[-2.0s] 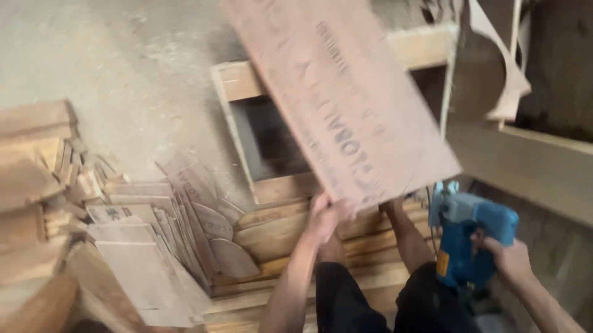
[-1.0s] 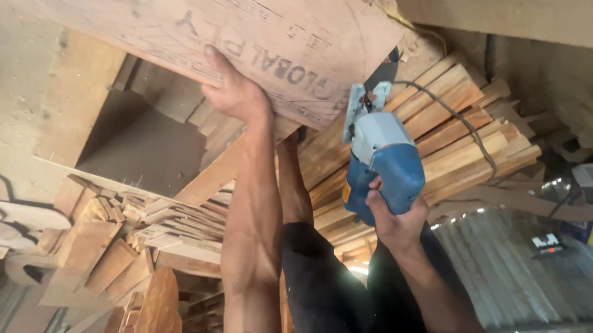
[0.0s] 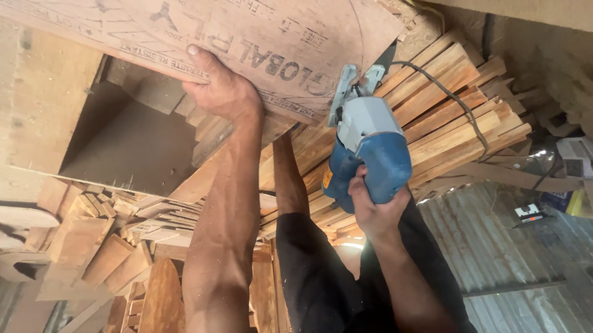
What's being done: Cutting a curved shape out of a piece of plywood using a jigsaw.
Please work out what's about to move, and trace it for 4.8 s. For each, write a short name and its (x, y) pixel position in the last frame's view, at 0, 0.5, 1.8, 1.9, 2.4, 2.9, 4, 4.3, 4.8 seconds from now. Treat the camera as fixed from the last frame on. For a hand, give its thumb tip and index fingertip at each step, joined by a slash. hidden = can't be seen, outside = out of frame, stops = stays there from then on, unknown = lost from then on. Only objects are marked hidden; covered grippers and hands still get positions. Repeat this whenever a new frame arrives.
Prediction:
blue and grey jigsaw: (369, 143) (369, 139) (384, 83) (384, 77) (375, 51) (366, 32) outside outside outside
plywood piece with GLOBALPLY print: (236, 42) (231, 36) (206, 18) (205, 17) (201, 5) (201, 4) outside outside outside
left hand: (193, 48)/(203, 61) (197, 49)/(197, 55) (198, 43)/(191, 52) (200, 40)/(193, 52) (205, 36)/(200, 54) (210, 39)/(205, 52) (223, 34)/(213, 50) (222, 34)/(211, 49) (231, 35)/(217, 50)
right hand: (358, 177)/(362, 170) (362, 175)/(365, 167) (385, 134)/(389, 124) (386, 130)/(391, 118) (385, 109)/(391, 91) (383, 97)/(389, 79) (384, 76)/(395, 46) (388, 71)/(398, 39) (391, 71)/(387, 19)

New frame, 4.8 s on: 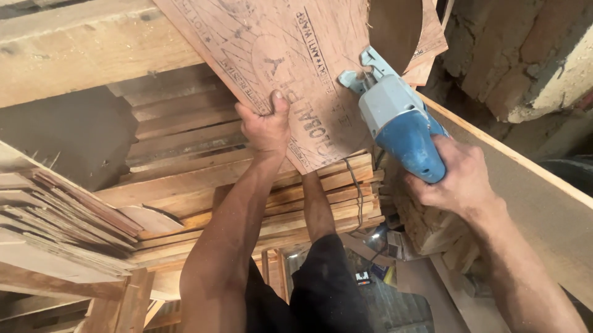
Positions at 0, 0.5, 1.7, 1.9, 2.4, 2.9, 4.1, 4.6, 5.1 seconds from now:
blue and grey jigsaw: (397, 116) (401, 111) (389, 170) (388, 165) (393, 156) (375, 163) (400, 149) (419, 136) (427, 122)
plywood piece with GLOBALPLY print: (287, 60) (289, 60) (348, 93) (347, 91) (350, 80) (336, 63) (330, 47) (331, 45) (328, 50)
left hand: (280, 93)/(251, 94) (278, 92)/(249, 96) (311, 56)/(287, 67) (312, 56)/(287, 68) (312, 49)/(285, 63) (295, 52)/(274, 69) (285, 64)/(266, 78) (287, 61)/(267, 76) (283, 65)/(265, 80)
right hand: (413, 177)/(424, 148) (417, 176)/(427, 157) (389, 213)/(397, 201) (391, 208)/(399, 198) (394, 204)/(402, 193) (365, 191)/(370, 186) (390, 177)/(397, 170) (408, 162)/(413, 155) (416, 152)/(421, 145)

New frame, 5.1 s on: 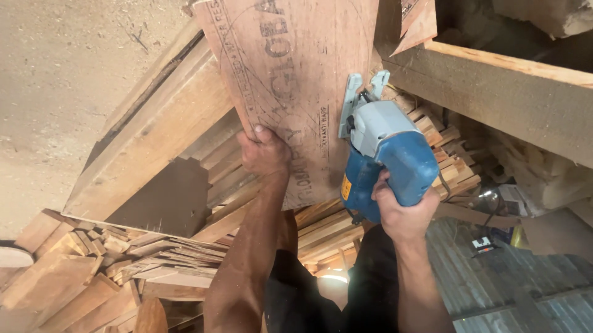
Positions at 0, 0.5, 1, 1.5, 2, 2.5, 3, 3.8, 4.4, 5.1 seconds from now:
blue and grey jigsaw: (385, 150) (389, 135) (389, 130) (395, 119) (403, 98) (410, 83) (409, 69) (412, 51) (408, 51) (519, 236)
plywood piece with GLOBALPLY print: (298, 93) (304, 93) (304, 97) (306, 95) (310, 90) (313, 89) (313, 89) (314, 86) (309, 88) (303, 105)
left hand: (259, 124)/(254, 134) (262, 123)/(257, 135) (265, 124)/(259, 134) (266, 123)/(261, 134) (271, 121)/(266, 131) (273, 120)/(267, 130) (273, 121)/(267, 130) (275, 117)/(269, 128) (272, 119)/(266, 128) (253, 120)/(254, 133)
right hand: (381, 181)/(383, 174) (388, 171)/(389, 162) (389, 163)/(391, 156) (396, 150)/(398, 145) (407, 137)/(412, 126) (418, 123)/(422, 105) (424, 115)/(430, 98) (436, 105)/(441, 79) (429, 102)/(431, 79) (522, 286)/(541, 254)

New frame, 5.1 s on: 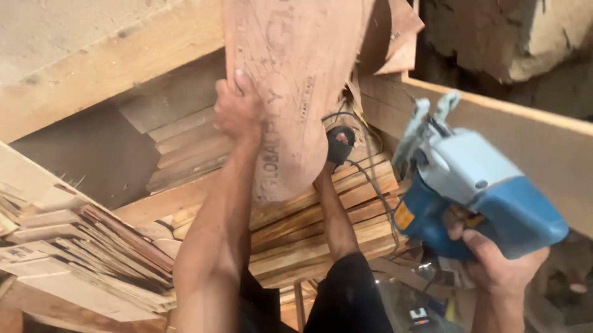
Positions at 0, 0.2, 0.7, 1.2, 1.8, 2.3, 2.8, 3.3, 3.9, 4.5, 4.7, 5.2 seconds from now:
blue and grey jigsaw: (468, 185) (483, 231) (465, 229) (433, 192) (429, 160) (441, 154) (426, 142) (434, 123) (450, 101) (464, 79) (467, 73) (469, 54)
plywood piece with GLOBALPLY print: (292, 74) (325, 73) (339, 97) (340, 89) (347, 75) (341, 71) (341, 69) (338, 63) (338, 64) (333, 64) (332, 64) (328, 67)
left hand: (241, 71)/(236, 89) (269, 64)/(253, 81) (340, 34)/(297, 22) (339, 44)/(314, 16) (341, 40)/(311, 13) (338, 39)/(311, 10) (337, 40)/(307, 11) (334, 36)/(304, 10) (337, 38)/(305, 12) (337, 42)/(304, 20) (338, 43)/(305, 22) (340, 44)/(306, 26)
right hand: (468, 228)/(483, 202) (481, 267)/(487, 251) (465, 263)/(468, 247) (426, 224)/(434, 208) (419, 197)/(429, 184) (426, 189)/(439, 175) (415, 171)/(423, 161) (427, 154)/(432, 149) (451, 141)/(460, 133) (472, 124)/(481, 112) (474, 119)/(485, 109) (480, 106)/(491, 89)

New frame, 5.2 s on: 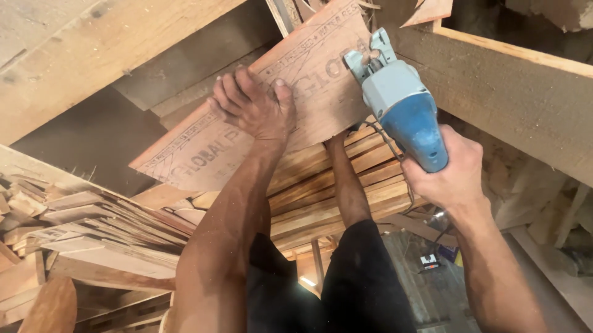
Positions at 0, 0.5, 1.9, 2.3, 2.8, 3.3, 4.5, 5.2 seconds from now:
blue and grey jigsaw: (400, 102) (396, 90) (375, 194) (395, 192) (406, 183) (405, 176) (406, 148) (401, 139)
plywood piece with GLOBALPLY print: (269, 106) (266, 105) (227, 98) (273, 76) (268, 79) (258, 84) (253, 84) (248, 84)
left hand: (279, 82)/(240, 69) (278, 80)/(240, 67) (204, 134)/(169, 157) (256, 103)/(265, 110) (258, 106)/(259, 110) (253, 109)/(258, 114) (249, 108)/(255, 110) (244, 108)/(253, 114)
right hand: (409, 157)/(421, 139) (408, 147)/(421, 128) (372, 219)/(373, 211) (382, 218)/(385, 216) (397, 210)/(402, 203) (400, 205)/(405, 199) (410, 193)/(420, 183) (415, 188)/(424, 178)

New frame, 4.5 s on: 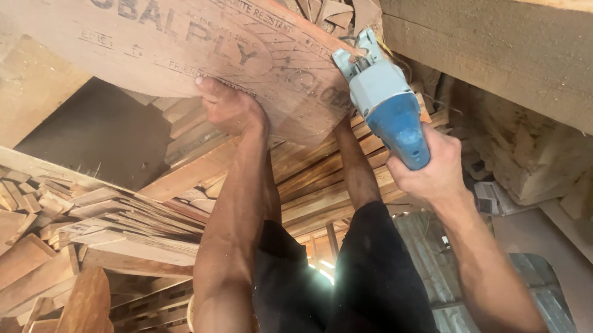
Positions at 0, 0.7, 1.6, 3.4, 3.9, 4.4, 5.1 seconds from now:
blue and grey jigsaw: (385, 102) (378, 92) (366, 78) hidden hidden (375, 158) (430, 126)
plywood piece with GLOBALPLY print: (204, 51) (203, 53) (191, 50) (162, 205) (195, 209) stops
plain plywood sheet: (139, 250) (139, 250) (139, 250) (139, 250) (132, 248) outside outside
left hand: (200, 78)/(217, 83) (197, 80)/(217, 89) (200, 83)/(213, 91) (115, 224)/(126, 220) (150, 218)/(152, 218) (63, 306)/(86, 318) (241, 101)/(232, 121)
right hand: (395, 154)/(404, 141) (400, 147)/(408, 134) (391, 138)/(398, 119) unknown

